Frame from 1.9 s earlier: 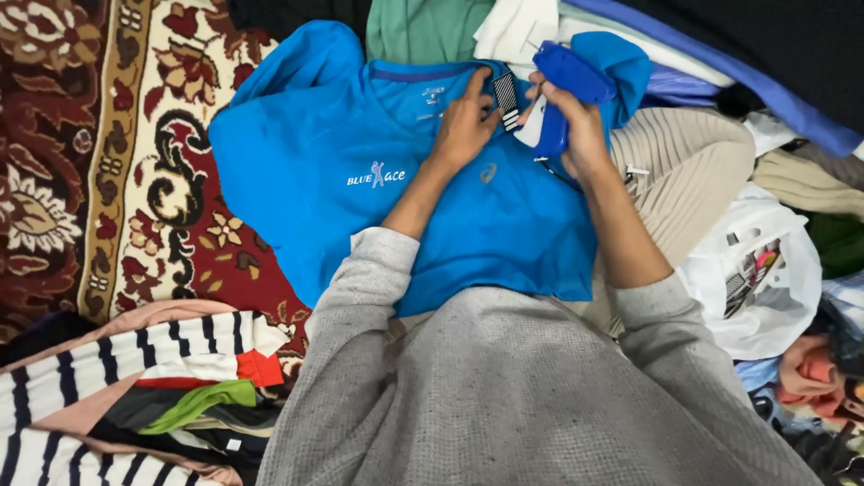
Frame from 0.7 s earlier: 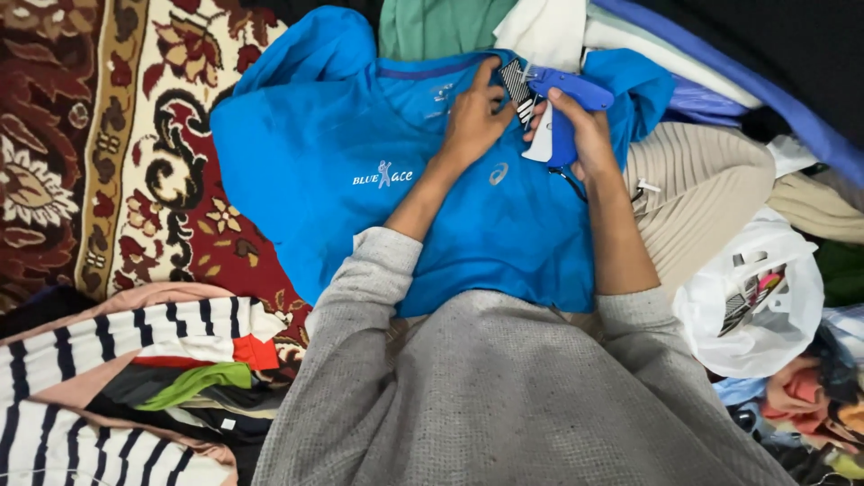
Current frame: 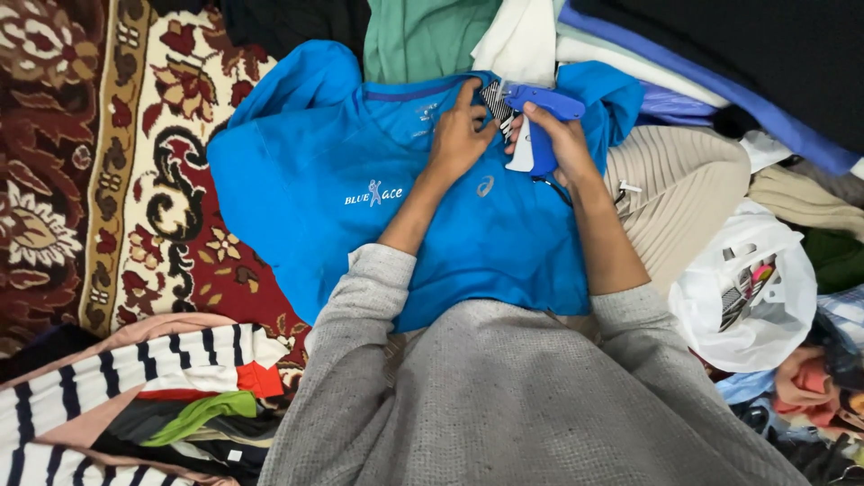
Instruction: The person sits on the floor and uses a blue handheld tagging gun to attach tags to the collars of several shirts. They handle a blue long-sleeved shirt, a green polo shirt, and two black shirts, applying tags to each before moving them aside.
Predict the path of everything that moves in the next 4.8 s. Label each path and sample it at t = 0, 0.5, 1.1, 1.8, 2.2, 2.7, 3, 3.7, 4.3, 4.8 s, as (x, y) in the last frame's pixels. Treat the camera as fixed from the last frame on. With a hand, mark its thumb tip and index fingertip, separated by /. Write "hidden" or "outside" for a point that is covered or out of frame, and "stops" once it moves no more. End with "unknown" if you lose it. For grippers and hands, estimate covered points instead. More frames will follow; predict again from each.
blue tagging gun: (543, 121) (536, 120) (540, 123) (546, 118) (549, 117) (518, 136) stops
blue long-sleeved shirt: (405, 197) (405, 197) (405, 197) (405, 197) (422, 193) (431, 209) stops
black-and-white striped tag: (499, 108) (503, 110) (504, 112) (519, 109) (522, 110) (483, 134) (482, 132) (480, 134) stops
left hand: (494, 125)/(479, 81) (496, 129)/(484, 82) (486, 112)/(479, 84) (451, 103)/(461, 86) (389, 82)/(381, 79) (447, 105)/(446, 106) (460, 108)/(450, 97) (449, 116)/(446, 92) (454, 120)/(449, 94) (460, 122)/(454, 98)
right hand: (530, 106)/(516, 117) (526, 111)/(518, 109) (533, 105)/(531, 104) (533, 106)/(536, 99) (537, 112)/(529, 98) (504, 134)/(494, 126) (504, 134)/(495, 130) (504, 135)/(493, 132) stops

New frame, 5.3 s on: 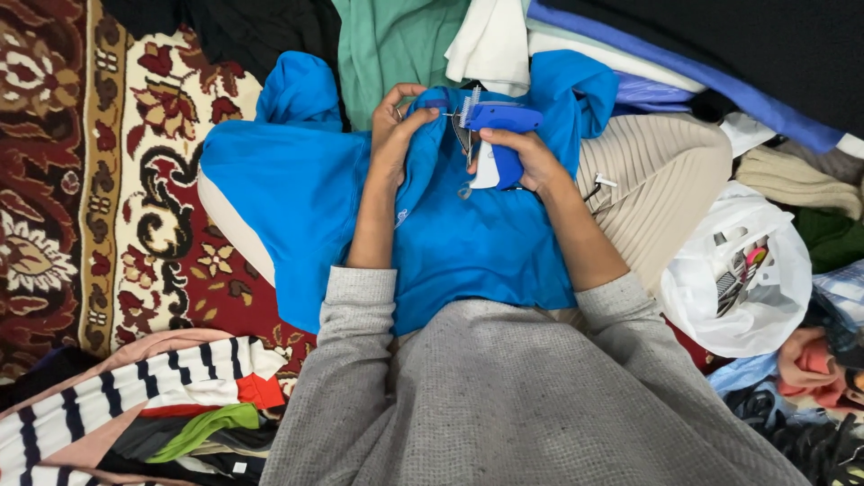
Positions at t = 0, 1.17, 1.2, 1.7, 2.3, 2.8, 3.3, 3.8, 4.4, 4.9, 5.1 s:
left hand: (435, 113)/(427, 91) (444, 116)/(433, 94) (445, 116)/(433, 94) (448, 116)/(438, 94) (452, 123)/(443, 103) (455, 128)/(444, 105) (452, 119)/(452, 107) (458, 124)/(453, 116) (467, 133)/(461, 120) (462, 122)/(458, 111) (463, 127)/(460, 116)
right hand: (485, 133)/(475, 129) (489, 132)/(477, 130) (490, 131)/(477, 131) (494, 132)/(477, 133) (492, 131)/(472, 128) (488, 134)/(471, 134) (489, 129)/(476, 137) (488, 132)/(476, 144) (486, 137)/(475, 153) (485, 130)/(474, 148) (483, 135)/(472, 155)

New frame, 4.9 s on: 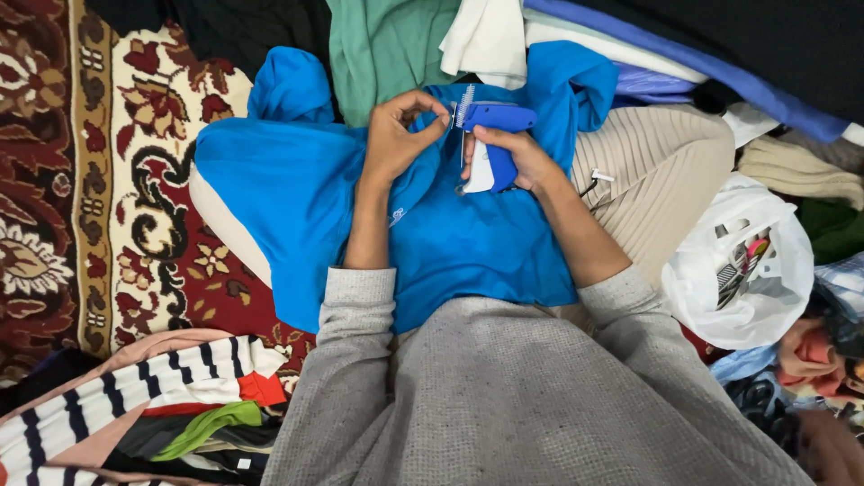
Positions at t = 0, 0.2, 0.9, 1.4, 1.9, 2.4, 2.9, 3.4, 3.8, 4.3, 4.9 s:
blue tagging gun: (495, 134) (494, 136) (496, 137) (487, 130) (489, 126) (494, 130) (512, 107) (498, 117) (589, 87) (723, 80) (730, 90)
blue long-sleeved shirt: (416, 212) (416, 212) (415, 211) (413, 209) (412, 209) (414, 211) (413, 211) (415, 207) (413, 199) (424, 196) (421, 203)
black-and-white striped tag: hidden hidden hidden hidden (432, 89) (398, 84) (450, 114) (422, 108) (411, 107) (423, 110) (430, 110)
left hand: (453, 120)/(447, 108) (453, 124)/(449, 114) (459, 124)/(454, 96) (450, 128)/(445, 84) (422, 97)/(418, 71) (375, 83)/(370, 72) (427, 116)/(434, 87) (398, 79)/(390, 59) (393, 80)/(385, 63) (400, 84)/(394, 64) (390, 68)/(401, 51)
right hand: (476, 126)/(466, 145) (474, 132)/(465, 152) (473, 130)/(476, 157) (471, 122)/(457, 140) (472, 115)/(458, 132) (473, 130)/(461, 148) (465, 123)/(477, 112) (455, 142)/(463, 128) (567, 119)/(613, 77) (718, 104)/(768, 87) (530, 104)/(546, 51)

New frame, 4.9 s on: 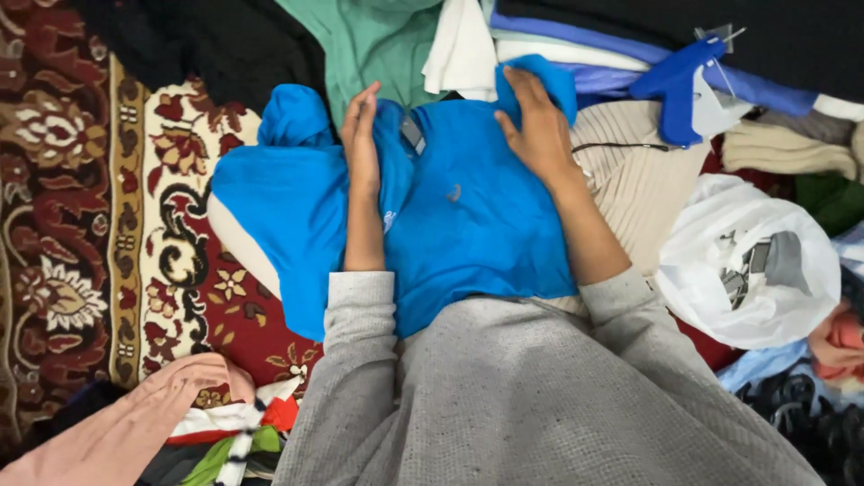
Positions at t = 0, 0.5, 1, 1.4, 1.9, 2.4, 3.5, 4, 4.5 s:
blue long-sleeved shirt: (412, 219) (427, 204) (403, 124) (401, 154) (406, 156) (409, 149) outside outside outside
black-and-white striped tag: (412, 134) (424, 124) outside (370, 40) (370, 40) (384, 27) hidden hidden hidden
left hand: (370, 99)/(381, 86) (320, 181)/(315, 161) (250, 69)/(165, 14) (287, 193)/(241, 188) (271, 213)/(263, 228) (285, 216)/(290, 254) unknown
right hand: (501, 117)/(507, 68) (578, 67)/(588, 61) (547, 45)/outside (514, 130)/(538, 146) (547, 118)/(551, 114) (588, 158)/(583, 169) unknown

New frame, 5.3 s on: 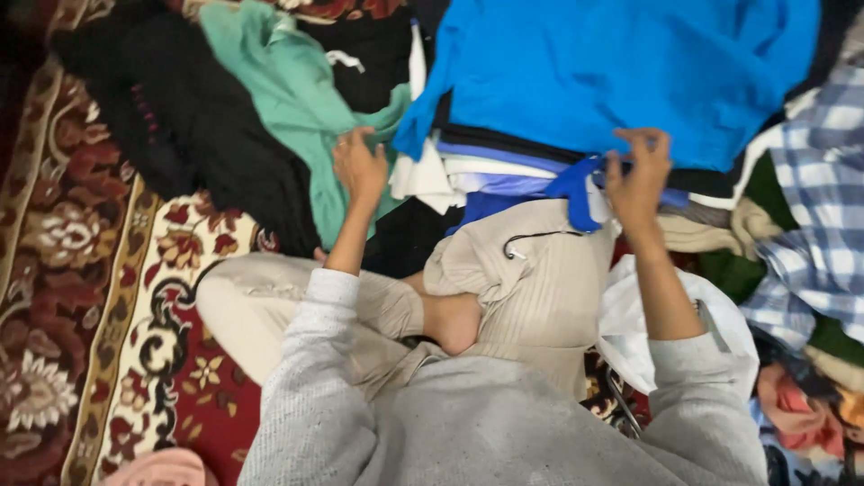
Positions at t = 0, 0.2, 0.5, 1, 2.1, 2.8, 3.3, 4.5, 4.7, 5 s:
green polo shirt: (304, 101) (317, 134) (311, 150) (281, 174) (357, 251) (324, 238) (288, 206) (308, 302) (342, 315) (350, 310)
left hand: (382, 148)/(370, 135) (347, 184)/(316, 184) (334, 198)/(321, 194) (390, 273)/(357, 235) (365, 265)/(357, 257) (239, 240)/(215, 225) (160, 328)/(146, 309) (147, 424)/(133, 403) (240, 419)/(216, 412) (290, 341)/(265, 335)
right hand: (613, 158)/(613, 135) (513, 180)/(508, 157) (495, 210)/(492, 191) (394, 254)/(379, 204) (367, 233)/(384, 250) (466, 159)/(459, 148) (474, 168)/(470, 140) (457, 221)/(471, 205) (489, 275)/(494, 245) (453, 276)/(456, 248)

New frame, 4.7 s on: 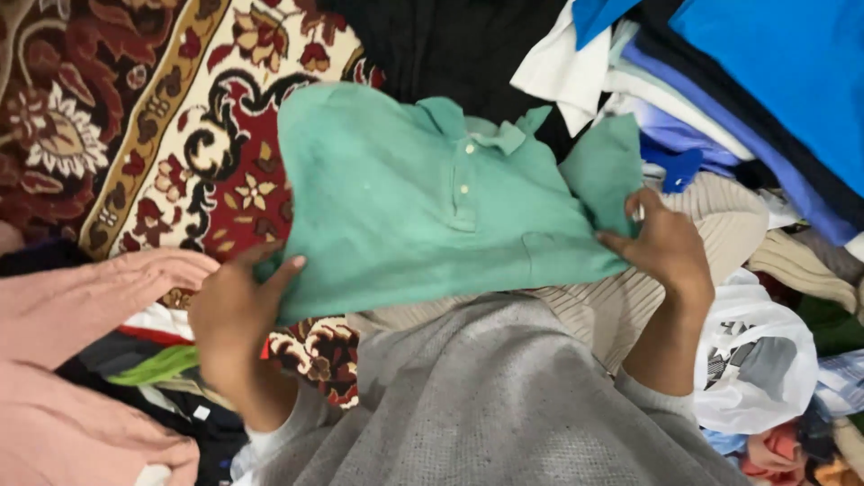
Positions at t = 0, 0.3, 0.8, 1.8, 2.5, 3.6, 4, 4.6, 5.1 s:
blue tagging gun: (675, 166) (675, 166) (675, 166) (675, 166) (675, 166) (675, 166) (731, 194) (696, 279) (726, 289)
left hand: (292, 261)/(268, 237) (366, 202)/(344, 182) (389, 189)/(385, 188) (482, 222)/(473, 224) (477, 186)/(482, 168) (488, 183)/(491, 169) (484, 186)/(487, 168) (525, 199)/(533, 183) (651, 305)/(668, 301)
right hand: (603, 238)/(633, 209) (568, 221)/(591, 191) (489, 197)/(489, 183) (494, 217)/(495, 205) (565, 213)/(567, 213) (635, 207)/(678, 178) (706, 222)/(742, 201) (696, 300)/(722, 272) (735, 314)/(760, 290)

